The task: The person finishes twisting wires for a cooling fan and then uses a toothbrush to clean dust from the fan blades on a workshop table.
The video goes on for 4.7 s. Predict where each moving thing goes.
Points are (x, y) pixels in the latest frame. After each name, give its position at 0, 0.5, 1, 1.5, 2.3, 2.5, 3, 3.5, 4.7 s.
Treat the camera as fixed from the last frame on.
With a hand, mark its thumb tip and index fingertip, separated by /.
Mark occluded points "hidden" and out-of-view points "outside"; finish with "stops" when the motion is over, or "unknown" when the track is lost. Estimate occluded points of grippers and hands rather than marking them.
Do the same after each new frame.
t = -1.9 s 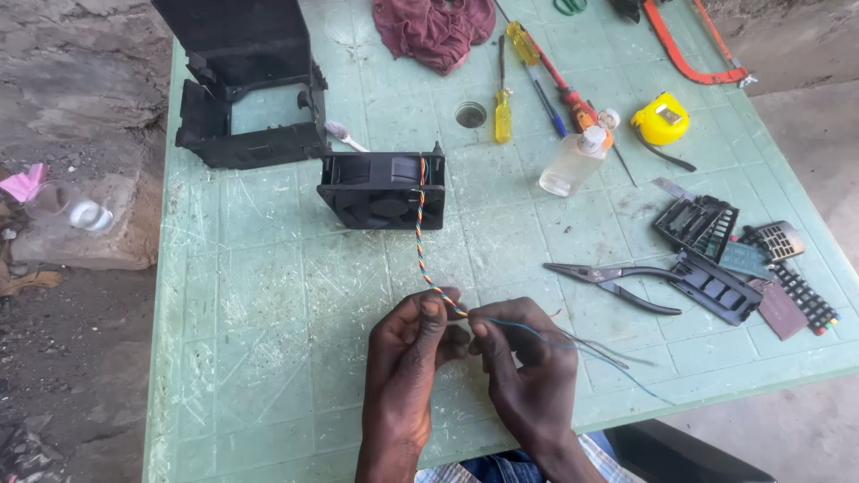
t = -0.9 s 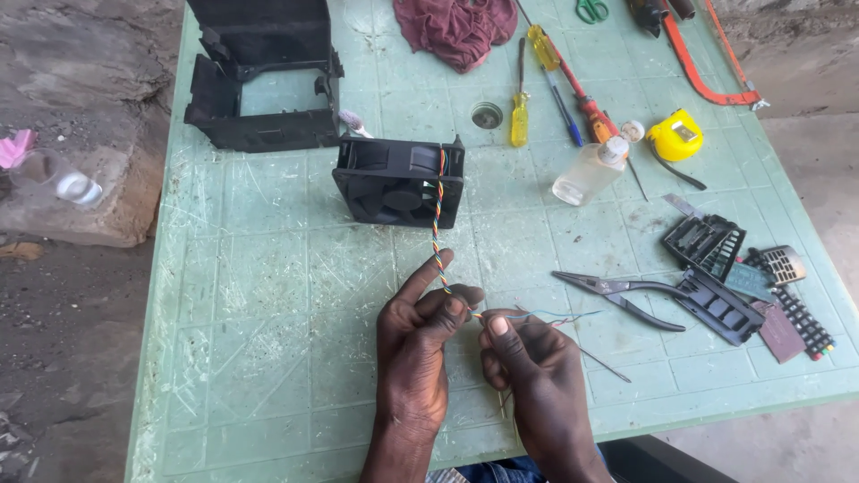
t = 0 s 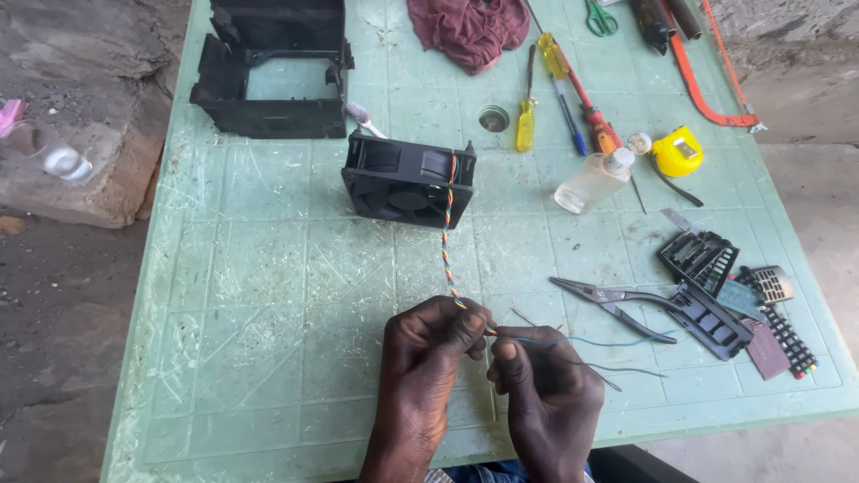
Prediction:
black cooling fan with multicolored wires: (408, 181) (410, 180) (409, 183) (409, 184) (412, 186) (423, 189) (426, 180) (418, 176) (441, 178)
left hand: (482, 312)/(488, 329) (469, 306)/(482, 297) (495, 341)/(496, 356) (483, 348)/(483, 362) (394, 383)/(396, 352) (426, 355)/(411, 377) (430, 390)/(427, 384) (398, 370)/(395, 325) (425, 363)/(420, 365)
right hand: (507, 340)/(495, 346) (506, 333)/(485, 339) (510, 359)/(502, 354) (541, 319)/(523, 322) (416, 261)/(450, 284) (426, 268)/(452, 279) (447, 239)/(438, 243) (420, 213)/(436, 234) (448, 387)/(457, 374)

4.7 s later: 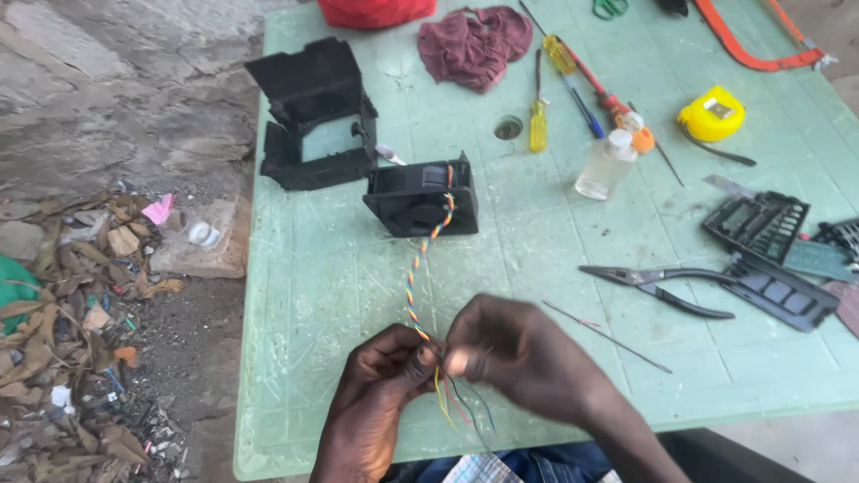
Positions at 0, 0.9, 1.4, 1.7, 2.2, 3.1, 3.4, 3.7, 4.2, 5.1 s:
black cooling fan with multicolored wires: (421, 197) (416, 198) (414, 201) (415, 198) (416, 206) (408, 204) (396, 202) (374, 190) (436, 201) (379, 132)
left hand: (436, 352)/(434, 355) (455, 371)/(469, 369) (439, 365)/(448, 370) (417, 351)/(413, 366) (411, 335)/(389, 370) (390, 326)/(407, 350) (386, 302)/(401, 327) (377, 234)/(378, 228) (429, 101)/(430, 128) outside/(390, 0)
right hand: (442, 367)/(456, 357) (466, 321)/(439, 304) (431, 337)/(427, 326) (419, 319)/(430, 319) (421, 325)/(431, 321) (457, 336)/(464, 335) (402, 314)/(397, 311) (378, 240)/(378, 236) (450, 138)/(450, 151) (406, 25)/(406, 60)

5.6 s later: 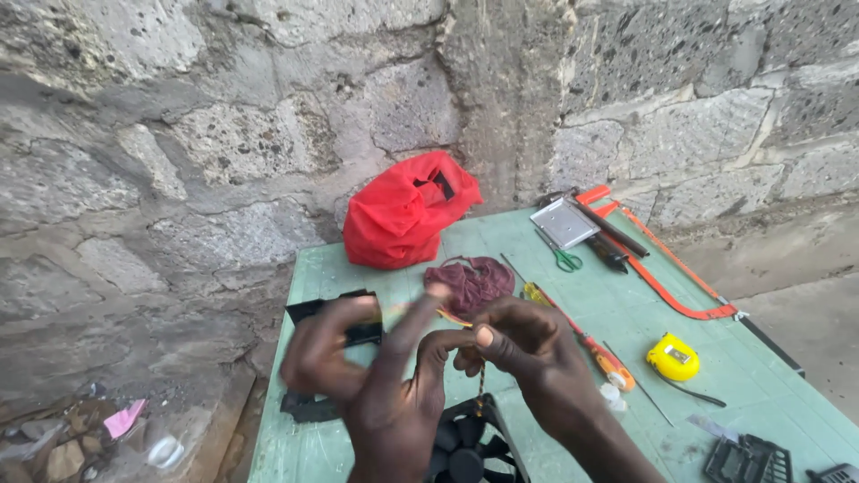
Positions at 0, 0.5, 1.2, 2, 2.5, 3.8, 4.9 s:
black cooling fan with multicolored wires: (468, 453) (475, 430) (490, 404) (477, 431) (492, 423) (478, 463) (471, 426)
left hand: (474, 323)/(437, 293) (451, 327)/(446, 326) (469, 327)/(457, 329) (487, 330)/(459, 330) (493, 328)/(499, 318) (494, 356)/(509, 352) (496, 351)/(495, 348)
right hand: (474, 334)/(467, 339) (458, 342)/(457, 341) (483, 346)/(462, 336) (510, 335)/(507, 333) (502, 319)/(499, 313) (516, 322)/(519, 312) (494, 343)/(497, 343)

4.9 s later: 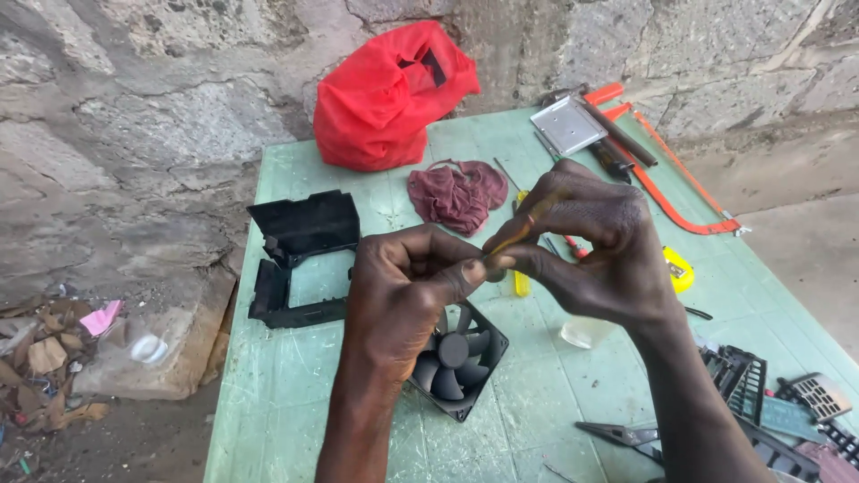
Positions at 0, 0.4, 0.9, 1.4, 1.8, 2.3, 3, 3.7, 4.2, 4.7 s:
black cooling fan with multicolored wires: (454, 353) (418, 380) (464, 371) (457, 358) (472, 368) (481, 378) (464, 418) (487, 395) (515, 405) (523, 414)
left hand: (487, 269)/(486, 265) (452, 264)/(468, 276) (471, 247)/(478, 260) (464, 231)/(464, 236) (484, 232)/(495, 236) (502, 270)/(506, 283) (474, 273)/(506, 280) (485, 263)/(487, 271) (540, 291)/(524, 314) (516, 249)/(505, 318)
right hand: (489, 262)/(491, 261) (491, 225)/(516, 256) (485, 241)/(497, 251) (499, 263)/(499, 230) (506, 233)/(508, 234) (527, 271)/(519, 273) (505, 241)/(516, 246) (612, 168)/(556, 145) (551, 272)/(550, 246) (535, 228)/(553, 245)

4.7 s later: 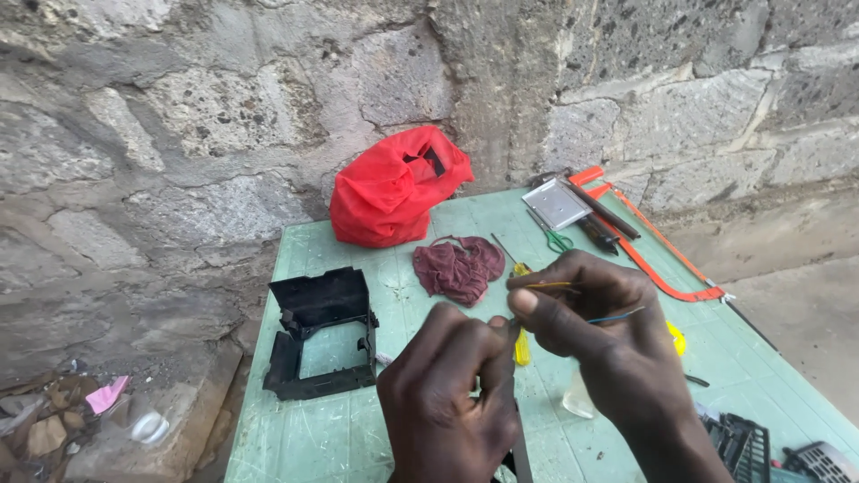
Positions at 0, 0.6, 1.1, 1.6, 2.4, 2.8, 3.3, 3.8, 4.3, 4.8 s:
black cooling fan with multicolored wires: (513, 460) (490, 449) (489, 464) (512, 473) (495, 439) (497, 459) (509, 453) (520, 447) (524, 454) (489, 460)
left hand: (498, 317)/(492, 374) (487, 323)/(487, 363) (507, 340)/(505, 367) (480, 352)/(492, 376) (498, 344)/(517, 371) (541, 370)/(514, 400) (526, 339)/(521, 321) (503, 330)/(519, 354) (489, 334)/(517, 358) (486, 328)/(497, 370)
right hand: (516, 300)/(532, 313) (526, 362)/(504, 302) (518, 364)/(518, 349) (509, 301)/(535, 324) (528, 341)/(496, 306) (547, 361)/(545, 342) (531, 301)/(542, 291) (546, 310)/(549, 315) (538, 323)/(556, 326) (557, 325)/(530, 263)

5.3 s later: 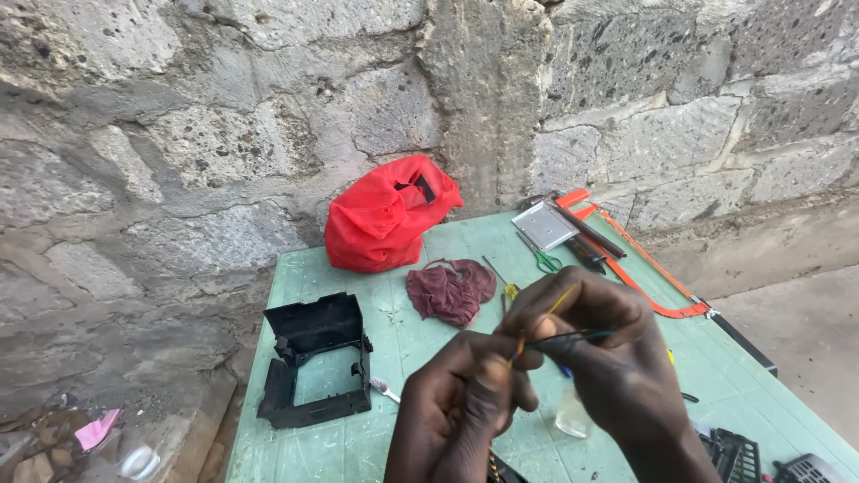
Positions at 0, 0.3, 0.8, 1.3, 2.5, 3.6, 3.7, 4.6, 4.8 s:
black cooling fan with multicolored wires: (503, 471) (501, 469) hidden hidden hidden (514, 470) (518, 471) (516, 469) (526, 462)
left hand: (494, 360)/(538, 357) (498, 364)/(523, 381) (523, 362)/(509, 366) (472, 371)/(500, 393) (520, 369)/(530, 363) (499, 349)/(504, 355) (498, 351)/(526, 339) (499, 351)/(517, 359) (500, 353)/(515, 359)
right hand: (527, 322)/(532, 337) (527, 322)/(533, 350) (521, 335)/(525, 352) (504, 360)/(509, 381) (537, 345)/(529, 340) (536, 326)/(547, 329) (543, 312)/(556, 323) (592, 401)/(545, 324) (620, 433)/(517, 318)

